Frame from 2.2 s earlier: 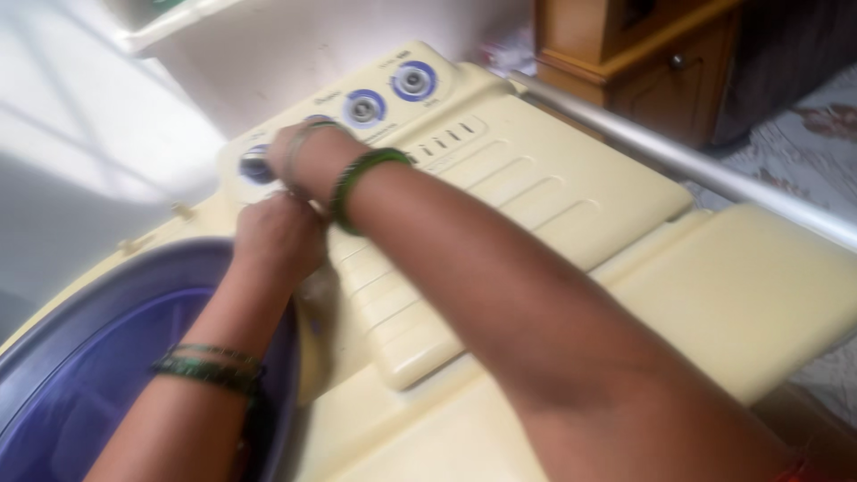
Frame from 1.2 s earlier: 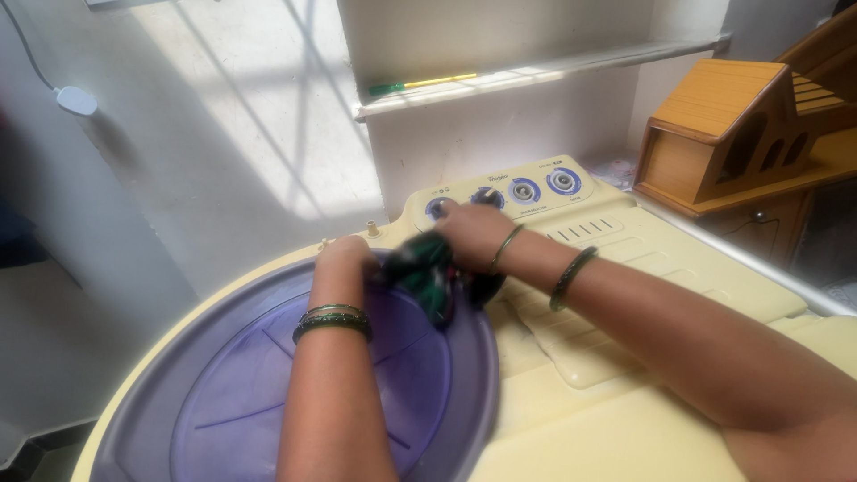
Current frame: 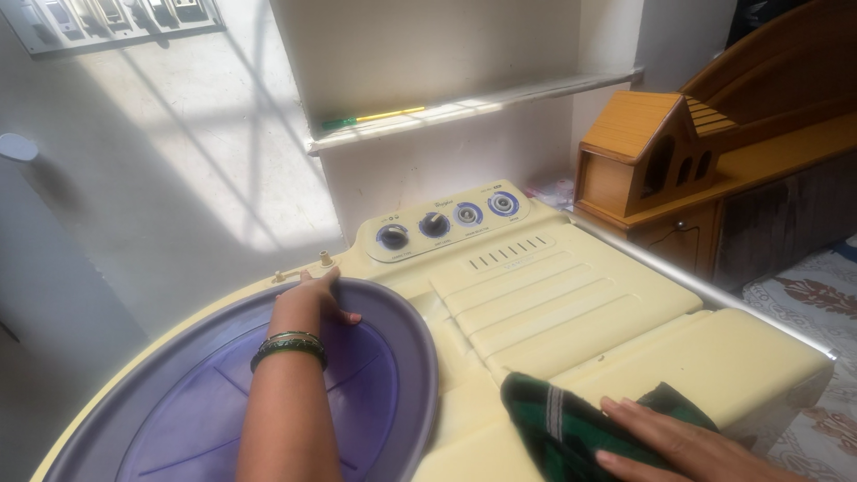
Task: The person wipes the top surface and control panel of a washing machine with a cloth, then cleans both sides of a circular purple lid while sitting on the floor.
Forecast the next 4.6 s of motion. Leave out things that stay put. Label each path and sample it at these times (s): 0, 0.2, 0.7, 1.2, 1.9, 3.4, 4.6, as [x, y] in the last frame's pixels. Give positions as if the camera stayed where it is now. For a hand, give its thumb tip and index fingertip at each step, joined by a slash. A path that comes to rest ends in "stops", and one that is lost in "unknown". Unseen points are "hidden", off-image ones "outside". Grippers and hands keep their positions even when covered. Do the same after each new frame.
green and black striped cloth: [589, 431] [578, 432] [599, 284] [452, 302] [537, 252] [487, 259] [484, 261]
left hand: [360, 325]/[334, 267] [358, 323]/[331, 265] [360, 322]/[331, 264] [359, 327]/[332, 275] [325, 292]/[338, 268] [382, 242]/[384, 233] [388, 237]/[374, 237]
right hand: outside/[588, 446] outside/[505, 463] [586, 261]/[598, 236] [405, 299]/[405, 262] [521, 228]/[531, 219] [486, 241]/[491, 242] [483, 251]/[485, 253]

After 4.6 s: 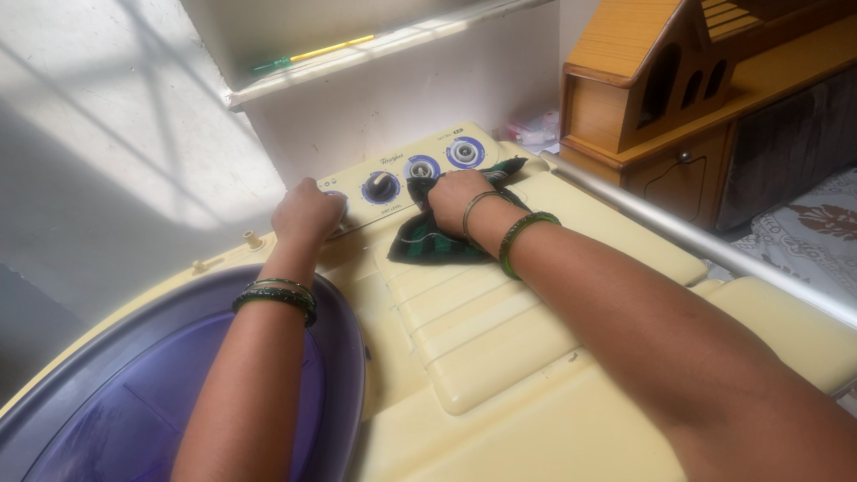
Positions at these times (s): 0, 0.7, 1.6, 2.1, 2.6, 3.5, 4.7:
green and black striped cloth: [449, 221] [448, 220] [447, 218] [448, 216] [447, 215] [444, 217] [403, 253]
left hand: [333, 200]/[320, 200] [324, 209]/[320, 197] [323, 197]/[314, 204] [325, 184]/[316, 207] [320, 214]/[322, 184] [323, 198]/[326, 199] [339, 227]/[352, 189]
right hand: [446, 210]/[450, 211] [447, 211]/[450, 213] [447, 207]/[450, 211] [449, 205]/[452, 208] [449, 207]/[452, 209] [447, 207]/[450, 208] [356, 273]/[357, 236]

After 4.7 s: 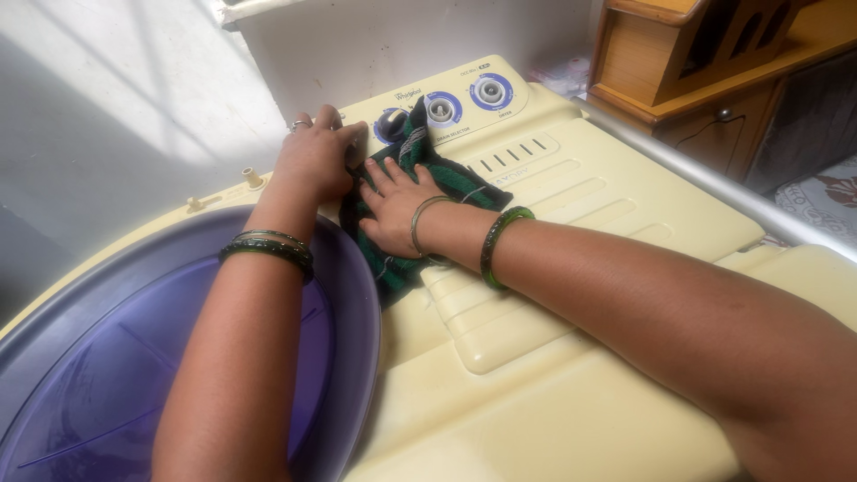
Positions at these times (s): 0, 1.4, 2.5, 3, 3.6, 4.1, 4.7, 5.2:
green and black striped cloth: [415, 204] [418, 223] [410, 286] [457, 416] [815, 302] [813, 353] [475, 260] [429, 182]
dark washing machine control knob: [348, 145] [349, 146] [321, 151] stops
left hand: [346, 173]/[361, 131] [342, 163]/[352, 136] outside outside outside outside outside outside
right hand: [365, 223]/[366, 183] [390, 280]/[352, 229] [385, 334]/[378, 315] outside/[370, 405] [782, 340]/[742, 287] [684, 398]/[642, 330] [392, 316]/[389, 281] [366, 219]/[364, 194]

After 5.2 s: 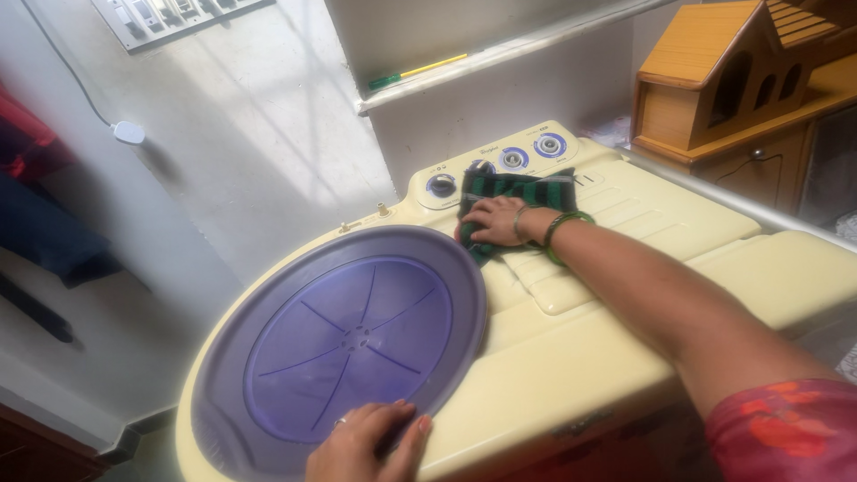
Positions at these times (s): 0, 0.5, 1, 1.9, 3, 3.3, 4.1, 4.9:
green and black striped cloth: [516, 208] [613, 174] [518, 217] [560, 193] stops
left hand: [428, 420]/[406, 405] [430, 422]/[405, 414] [410, 414]/[389, 400] [446, 194]/[446, 172] [445, 196]/[436, 181] [446, 193]/[436, 179] [447, 185]/[438, 184] [450, 188]/[438, 173]
right hand: [471, 236]/[466, 220] [565, 177]/[576, 166] [478, 251]/[467, 242] [528, 202]/[522, 195] [525, 202]/[516, 193] [526, 200]/[518, 189] stops

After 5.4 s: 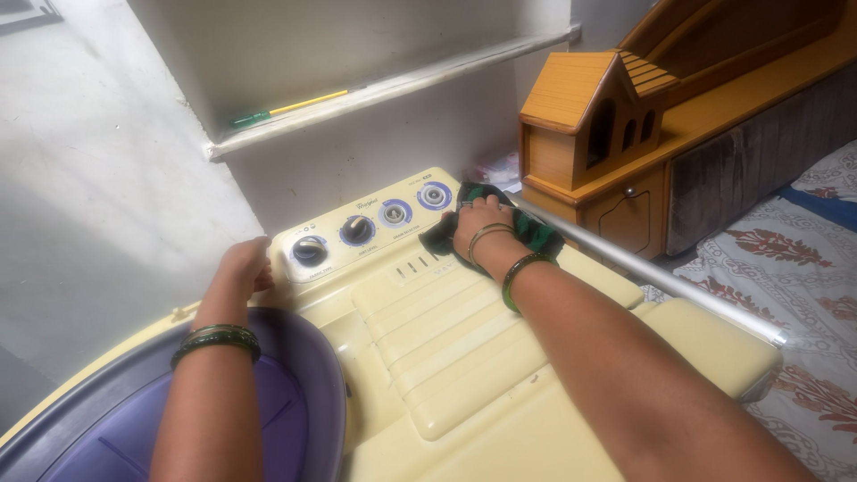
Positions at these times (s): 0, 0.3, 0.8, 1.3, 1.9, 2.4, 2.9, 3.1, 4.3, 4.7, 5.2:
green and black striped cloth: [493, 230] [493, 230] [492, 230] [493, 229] [494, 228] [492, 229] [444, 259] [380, 291] [417, 419] outside outside
left hand: [267, 237]/[269, 258] [264, 239]/[268, 258] [270, 240]/[277, 255] [280, 253]/[280, 258] [291, 253]/[282, 266] [285, 256]/[277, 261] [300, 269]/[297, 270] [299, 274]/[295, 276] outside outside outside
right hand: [461, 232]/[469, 217] [463, 233]/[470, 220] [464, 235]/[469, 222] [465, 234]/[470, 222] [466, 234]/[470, 222] [465, 236]/[468, 224] [391, 284]/[396, 267] [335, 349]/[312, 318] outside outside [522, 371]/[538, 320]

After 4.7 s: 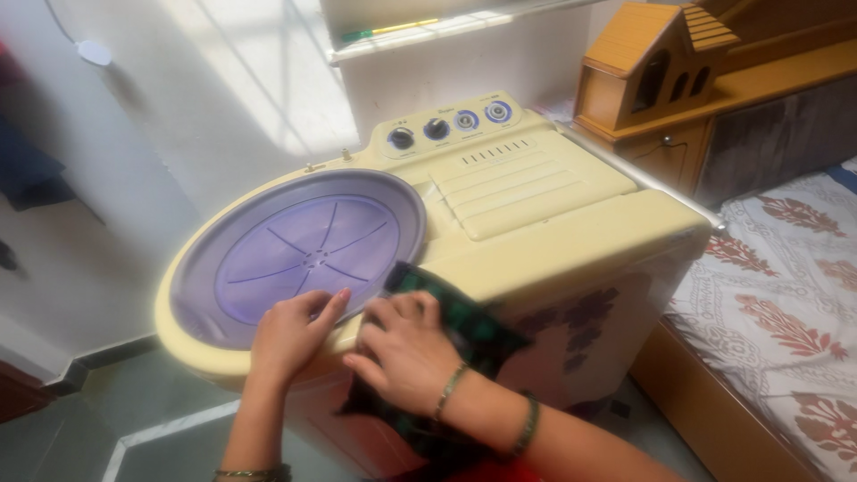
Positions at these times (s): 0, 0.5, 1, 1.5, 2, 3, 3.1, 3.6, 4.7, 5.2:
green and black striped cloth: [435, 355] [554, 273] [592, 230] [491, 214] [459, 172] [565, 177] [583, 175] [536, 150] [424, 205] [460, 240]
left hand: [345, 293]/[333, 307] [332, 300]/[317, 308] [335, 298]/[324, 307] [338, 298]/[326, 306] [340, 302]/[331, 299] [321, 299]/[314, 304] [322, 299]/[314, 305] [330, 300]/[319, 305] [312, 304]/[295, 277] [317, 289]/[297, 273]
right hand: [356, 362]/[369, 335] [543, 198]/[559, 175] [586, 182]/[610, 210] [459, 230]/[447, 215] [424, 183]/[418, 167] [527, 189]/[523, 167] [560, 181]/[561, 160] [494, 146]/[511, 125] [438, 232]/[429, 228] [469, 241]/[465, 237]

